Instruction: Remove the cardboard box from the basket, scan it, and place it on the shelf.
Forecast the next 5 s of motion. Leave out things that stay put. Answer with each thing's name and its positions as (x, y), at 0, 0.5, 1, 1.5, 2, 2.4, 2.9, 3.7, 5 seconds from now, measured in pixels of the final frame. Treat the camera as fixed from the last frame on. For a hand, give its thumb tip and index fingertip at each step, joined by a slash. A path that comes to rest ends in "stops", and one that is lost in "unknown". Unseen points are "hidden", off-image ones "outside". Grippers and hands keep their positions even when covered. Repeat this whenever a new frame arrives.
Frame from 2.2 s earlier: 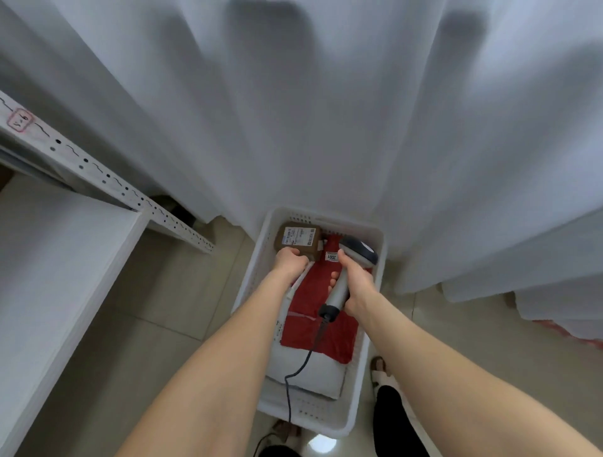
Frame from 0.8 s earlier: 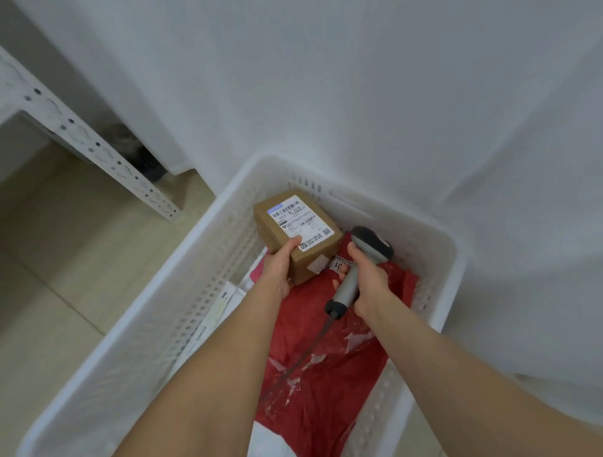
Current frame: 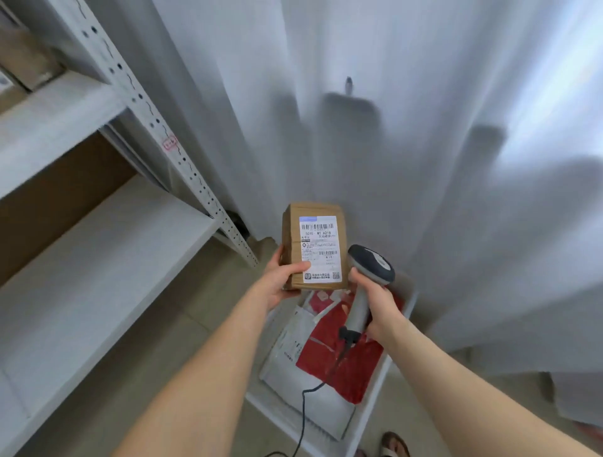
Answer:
gray handheld barcode scanner: (365, 287) (416, 311) outside outside outside outside outside outside outside
small cardboard box with shipping label: (315, 247) (321, 252) (302, 337) (210, 307) (131, 271) (125, 270) (125, 269) outside outside
left hand: (310, 270)/(292, 244) (314, 288)/(297, 259) (297, 405)/(276, 352) (186, 371)/(179, 324) (93, 328)/(105, 291) (77, 322)/(94, 278) (83, 316)/(86, 278) outside unknown
right hand: (347, 271)/(348, 277) (386, 285)/(389, 296) outside outside outside outside outside outside unknown

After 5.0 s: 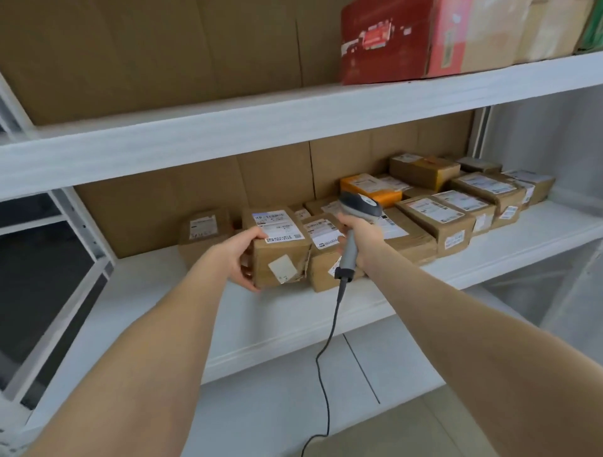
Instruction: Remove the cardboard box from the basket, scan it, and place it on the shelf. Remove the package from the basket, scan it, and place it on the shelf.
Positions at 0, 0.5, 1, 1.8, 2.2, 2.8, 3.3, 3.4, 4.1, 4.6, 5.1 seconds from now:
gray handheld barcode scanner: (354, 231) (352, 247) (390, 252) outside outside outside outside outside outside outside outside
small cardboard box with shipping label: (277, 245) (283, 276) (292, 284) stops
left hand: (272, 239)/(265, 253) (275, 270)/(274, 280) (323, 225)/(307, 222) outside outside outside outside outside outside outside outside
right hand: (334, 216)/(345, 223) (333, 234)/(345, 239) (372, 235)/(384, 244) outside outside outside outside outside outside outside outside

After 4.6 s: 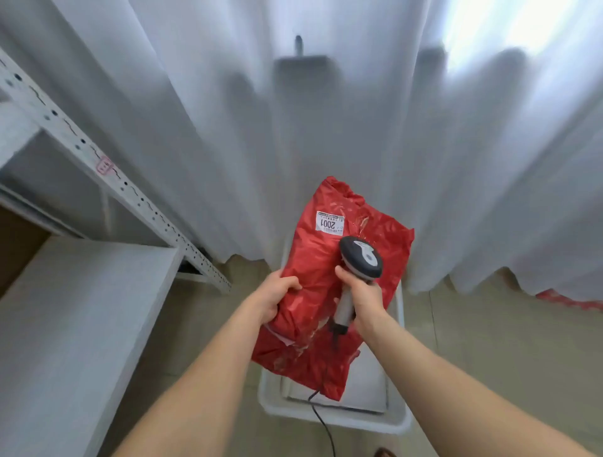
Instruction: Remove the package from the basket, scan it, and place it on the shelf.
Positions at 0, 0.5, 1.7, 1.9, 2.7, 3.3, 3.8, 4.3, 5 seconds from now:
gray handheld barcode scanner: (353, 280) (356, 235) hidden hidden outside outside hidden hidden outside
large red plastic mailer: (325, 287) (295, 304) hidden hidden hidden hidden hidden hidden outside
left hand: (297, 291)/(306, 278) (318, 196)/(323, 214) (89, 350)/(92, 323) (62, 351)/(70, 324) unknown
right hand: (332, 271)/(342, 268) (312, 240)/(327, 219) unknown

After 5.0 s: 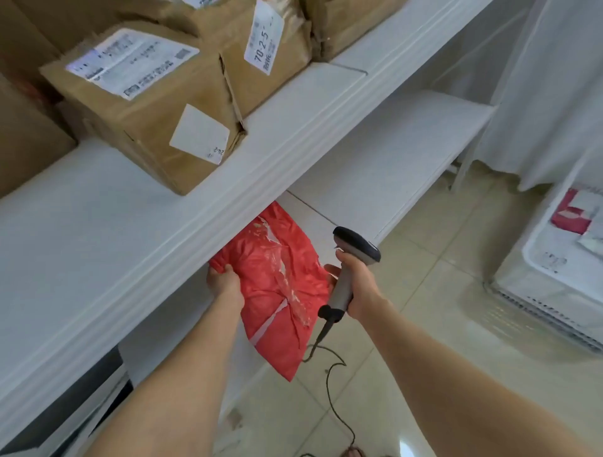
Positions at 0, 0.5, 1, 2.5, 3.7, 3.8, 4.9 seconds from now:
gray handheld barcode scanner: (347, 270) (317, 291) (292, 282) (483, 275) outside outside outside
large red plastic mailer: (275, 283) (258, 288) (226, 293) (202, 299) stops
left hand: (226, 269)/(221, 262) (287, 305)/(266, 275) (258, 313)/(243, 287) (388, 243)/(375, 216) outside outside outside/(588, 239)
right hand: (332, 256)/(332, 258) (303, 281)/(303, 283) (278, 274)/(277, 279) (467, 247)/(463, 255) outside outside outside

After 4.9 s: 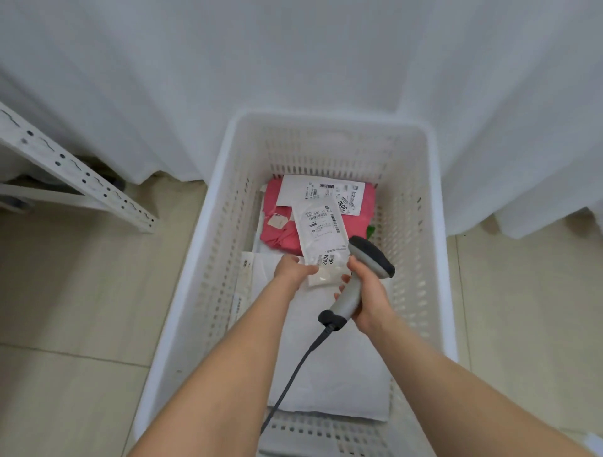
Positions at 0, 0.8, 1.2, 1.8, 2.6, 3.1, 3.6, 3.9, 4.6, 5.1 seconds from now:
gray handheld barcode scanner: (356, 281) (304, 275) hidden hidden hidden hidden hidden hidden hidden hidden
small white plastic pouch: (322, 240) (226, 227) hidden hidden hidden hidden hidden hidden hidden hidden
left hand: (317, 267)/(297, 262) (193, 281)/(215, 259) unknown
right hand: (345, 260)/(341, 268) (270, 253)/(281, 260) unknown

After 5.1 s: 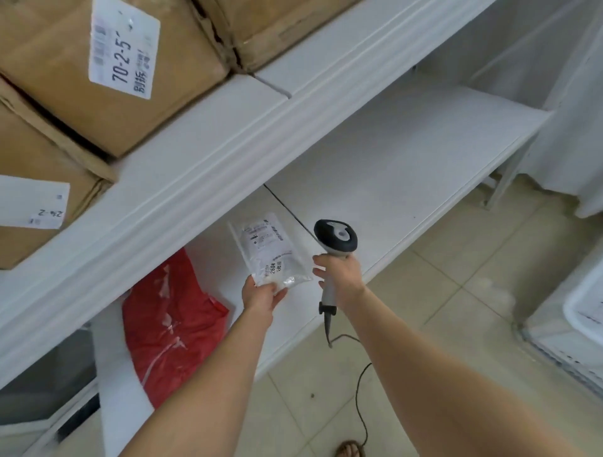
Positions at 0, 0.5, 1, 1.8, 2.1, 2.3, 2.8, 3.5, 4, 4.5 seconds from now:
gray handheld barcode scanner: (333, 259) (277, 267) (281, 263) (544, 303) outside outside outside outside outside outside
small white plastic pouch: (269, 251) (215, 261) (203, 258) (215, 255) hidden hidden hidden hidden hidden hidden
large white padded envelope: (589, 306) (589, 306) (589, 306) (589, 306) (589, 306) (589, 306) (589, 306) (589, 306) outside outside
left hand: (276, 291)/(269, 269) (234, 281)/(213, 266) (235, 271)/(231, 254) (441, 252)/(432, 226) outside outside outside outside outside outside
right hand: (313, 262)/(317, 256) (260, 264)/(261, 264) (266, 260)/(267, 259) (524, 274)/(529, 281) outside outside outside outside outside outside

